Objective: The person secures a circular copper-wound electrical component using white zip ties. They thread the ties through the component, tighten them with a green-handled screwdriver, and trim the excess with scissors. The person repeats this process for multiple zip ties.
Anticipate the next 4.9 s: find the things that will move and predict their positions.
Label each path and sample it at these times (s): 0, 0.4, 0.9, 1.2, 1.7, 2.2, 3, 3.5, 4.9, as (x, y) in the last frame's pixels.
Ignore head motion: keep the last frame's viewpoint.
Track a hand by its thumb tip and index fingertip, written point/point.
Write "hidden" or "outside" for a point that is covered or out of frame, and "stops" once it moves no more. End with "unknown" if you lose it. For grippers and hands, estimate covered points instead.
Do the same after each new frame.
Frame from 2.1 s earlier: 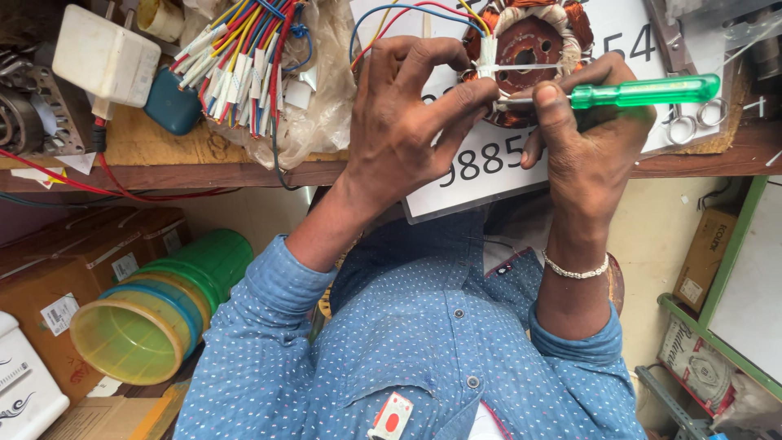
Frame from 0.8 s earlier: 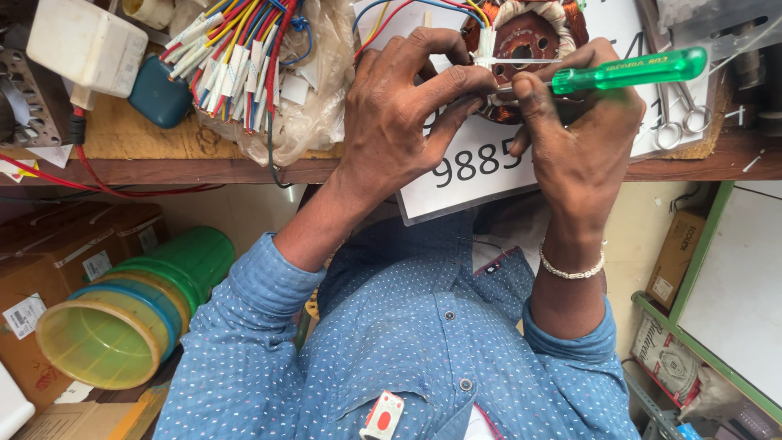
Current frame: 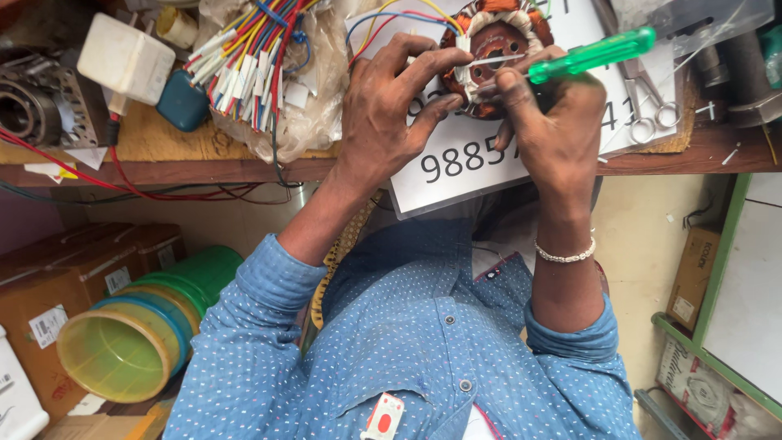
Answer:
green-handled screwdriver: (571, 64) (567, 55) (560, 65) (553, 76) (575, 84) (553, 98) (560, 91) (552, 83) (602, 62)
left hand: (458, 106)/(462, 56) (461, 105)/(463, 55) (463, 106)/(463, 53) (463, 110)/(465, 58) (466, 108)/(466, 56) (466, 105)/(464, 54) (457, 105)/(460, 58) (466, 105)/(471, 63) (419, 90)/(475, 79)
right hand: (500, 68)/(503, 81) (500, 63)/(497, 73) (487, 70)/(498, 81) (484, 77)/(492, 79) (499, 84)/(500, 89) (481, 95)/(489, 92) (487, 91)/(497, 84) (489, 92)/(491, 88) (616, 119)/(615, 123)

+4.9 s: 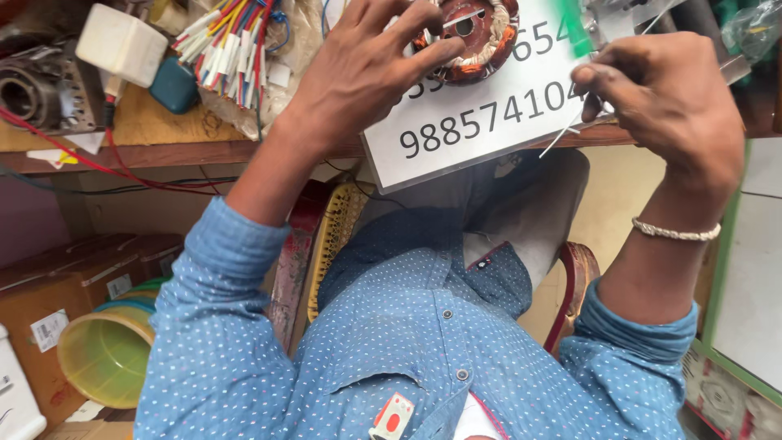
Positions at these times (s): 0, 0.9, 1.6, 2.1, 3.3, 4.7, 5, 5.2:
copper-wound circular stator: (467, 29) (486, 46) (499, 51) (519, 35) (518, 39) (539, 45) (523, 37) (519, 44)
green-handled screwdriver: (571, 22) (604, 26) stops
metal scissors: (605, 37) (605, 37) (605, 37) (650, 23) (492, 155) (698, 67) (695, 49) (701, 55)
white zip tie: (462, 18) (491, 48) (510, 53) (535, 38) (511, 69) hidden hidden hidden
left hand: (401, 59)/(450, 43) (438, 92)/(468, 44) (483, 92)/(483, 65) (505, 77)/(506, 44) (503, 87)/(504, 72) unknown
right hand: (591, 78)/(591, 84) (661, 79)/(646, 79) (701, 169)/(683, 174) (644, 54)/outside (494, 175)/(467, 151) (665, 77)/(676, 51) (675, 54)/(671, 40) (659, 83)/(650, 78)

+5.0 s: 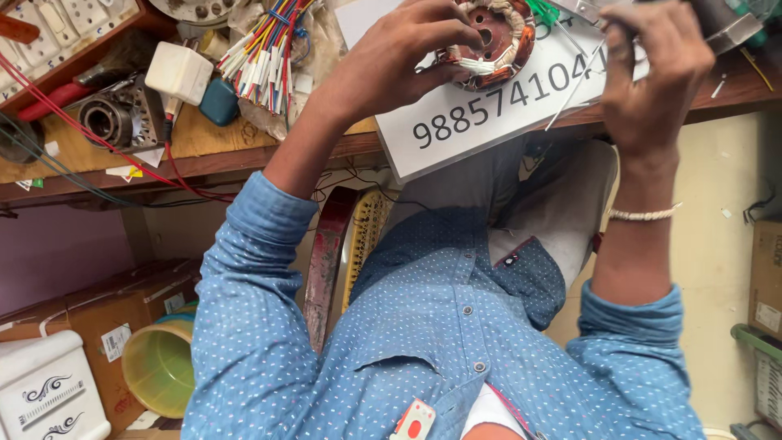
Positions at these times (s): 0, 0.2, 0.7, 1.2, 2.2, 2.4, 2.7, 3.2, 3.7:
copper-wound circular stator: (485, 40) (486, 48) (489, 58) (491, 51) (481, 82) (481, 89) (492, 94) (513, 70) (505, 50)
left hand: (462, 75)/(477, 45) (459, 77)/(467, 52) (463, 82)/(470, 65) (462, 76)/(471, 51) (472, 111)/(478, 76) (456, 117)/(450, 77) (444, 140)/(462, 90) (486, 73)/(465, 76) (492, 102)/(493, 28)
right hand: (618, 32)/(611, 20) (608, 60)/(599, 57) (490, 81)/(500, 69) (483, 80)/(499, 71) (508, 82)/(510, 80) (527, 82)/(536, 85) unknown

